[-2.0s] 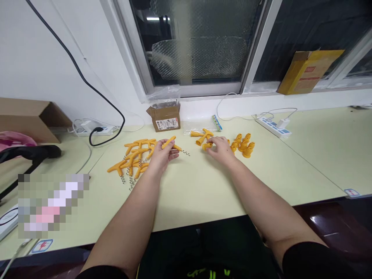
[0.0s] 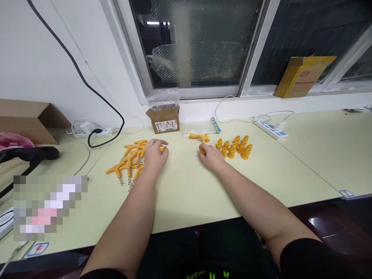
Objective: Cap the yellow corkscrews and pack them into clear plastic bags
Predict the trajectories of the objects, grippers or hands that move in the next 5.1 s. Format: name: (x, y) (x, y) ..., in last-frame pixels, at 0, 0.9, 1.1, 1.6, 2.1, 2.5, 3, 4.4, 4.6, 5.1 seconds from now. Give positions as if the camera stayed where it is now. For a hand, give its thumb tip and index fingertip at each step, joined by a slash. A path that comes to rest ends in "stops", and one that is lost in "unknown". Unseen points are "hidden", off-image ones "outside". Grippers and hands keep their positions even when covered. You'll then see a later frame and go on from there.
yellow T-handle corkscrew: (203, 149) (186, 155) (185, 154) (187, 146) (187, 153) (182, 145) (151, 147) (167, 155) (168, 155) (162, 153)
yellow plastic cap: (202, 152) (203, 151) (202, 152) (202, 146) (203, 150) (199, 149) (206, 147) (219, 150) stops
left hand: (165, 148)/(167, 145) (188, 156)/(188, 152) (188, 156)/(186, 151) (176, 147)/(177, 147) (182, 156)/(186, 150) (181, 148)/(177, 143) (154, 144)/(147, 141) (167, 161)/(169, 155) (167, 161)/(168, 155) (184, 160)/(186, 153)
right hand: (200, 152)/(200, 150) (202, 146)/(205, 151) (201, 147)/(204, 151) (204, 144)/(206, 144) (203, 146)/(206, 149) (202, 152)/(202, 147) (203, 152)/(208, 150) (196, 158)/(194, 148) (196, 153)/(199, 142) (196, 149)/(198, 141)

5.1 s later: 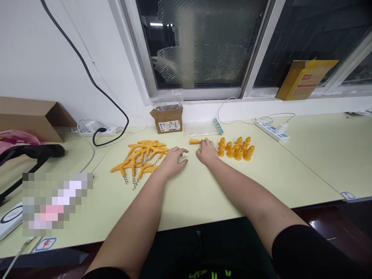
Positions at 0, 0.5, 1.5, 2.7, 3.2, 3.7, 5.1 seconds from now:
yellow T-handle corkscrew: (203, 142) (203, 161) (190, 151) (183, 149) (173, 146) (171, 150) (170, 154)
yellow plastic cap: (194, 142) (195, 164) (204, 152) (206, 151) (214, 148) (220, 148) (223, 146)
left hand: (187, 160)/(189, 153) (192, 165)/(196, 155) (193, 152)/(189, 144) (183, 144)/(178, 150) (178, 144)/(169, 144) (176, 151)/(168, 141) (171, 158)/(169, 151)
right hand: (199, 149)/(201, 141) (202, 162)/(199, 160) (205, 147)/(208, 152) (206, 155)/(213, 156) (211, 152)/(212, 148) (217, 150)/(218, 147) (221, 144)/(220, 142)

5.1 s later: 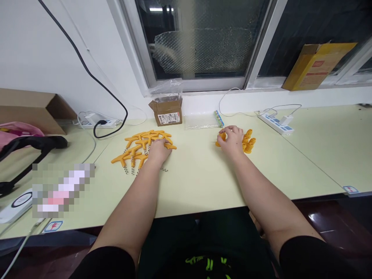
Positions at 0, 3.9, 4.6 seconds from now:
left hand: (170, 150)/(168, 143) (161, 241)/(160, 230) (174, 150)/(173, 143)
right hand: (220, 136)/(220, 134) (194, 152)/(193, 152) (198, 145)/(198, 145)

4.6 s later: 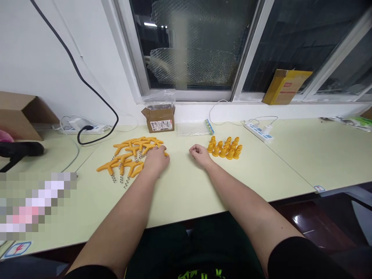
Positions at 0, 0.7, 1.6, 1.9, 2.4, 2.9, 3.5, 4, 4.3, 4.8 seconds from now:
yellow T-handle corkscrew: (163, 153) (169, 151) (172, 155) (170, 156) (167, 150) (166, 148) (169, 149) (173, 152) stops
yellow plastic cap: (210, 147) (210, 147) (210, 147) (210, 147) (212, 146) (207, 143) (196, 151) (193, 153) (191, 154) (189, 157)
left hand: (167, 156)/(165, 150) (169, 154)/(167, 144) (174, 155)/(169, 153) (171, 157)/(171, 151) (170, 153)/(168, 150) (168, 145)/(167, 147) (170, 147)/(168, 148) (179, 153)/(174, 152) (183, 156)/(175, 154) (186, 159)/(174, 155)
right hand: (190, 151)/(190, 151) (188, 154)/(189, 155) (190, 161)/(188, 160) (208, 143)/(206, 142) (211, 147)/(213, 145) (205, 143)/(207, 141) (192, 155)/(194, 150) (191, 157)/(191, 151) (189, 159)/(189, 153) (186, 156)/(188, 157)

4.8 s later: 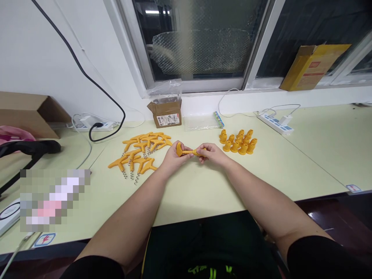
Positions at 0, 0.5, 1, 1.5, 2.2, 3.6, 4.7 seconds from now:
yellow plastic cap: (198, 153) (202, 157) (196, 150) (195, 147) (194, 146) (196, 150) (195, 149)
left hand: (195, 155)/(183, 151) (197, 159)/(187, 156) (191, 152)/(180, 149) (188, 149)/(178, 148) (187, 149)/(176, 147) (191, 152)/(180, 149) (189, 151)/(181, 147)
right hand: (195, 152)/(197, 153) (197, 153)/(197, 161) (197, 152)/(198, 152) (197, 152)/(197, 144) (197, 151)/(196, 141) (197, 143)/(197, 150) (196, 152)/(196, 147)

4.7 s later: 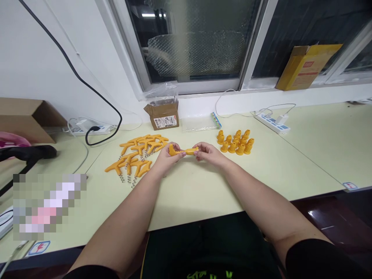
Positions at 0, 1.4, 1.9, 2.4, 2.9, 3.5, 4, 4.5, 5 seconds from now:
yellow T-handle corkscrew: hidden (166, 150) (166, 138) (169, 143) (176, 151) (176, 152) (178, 154) (179, 156) (175, 151)
yellow T-handle corkscrew: (175, 151) (190, 142) stops
yellow plastic cap: (224, 146) (225, 143) (209, 144) (200, 152) (198, 150) (197, 150) (197, 151) (197, 158) (194, 149)
left hand: (186, 153)/(179, 149) (170, 157)/(166, 151) (174, 143)/(167, 137) (179, 146)/(170, 138) (187, 153)/(178, 148) (188, 154)/(180, 150) (191, 156)/(185, 154) (193, 161)/(187, 156) (189, 155)/(181, 152)
right hand: (193, 154)/(193, 149) (221, 143)/(224, 141) (209, 148)/(209, 143) (202, 155)/(194, 148) (196, 154)/(197, 148) (196, 153)/(196, 149) (194, 150)/(196, 151) (192, 150)/(197, 156) (193, 154)/(194, 149)

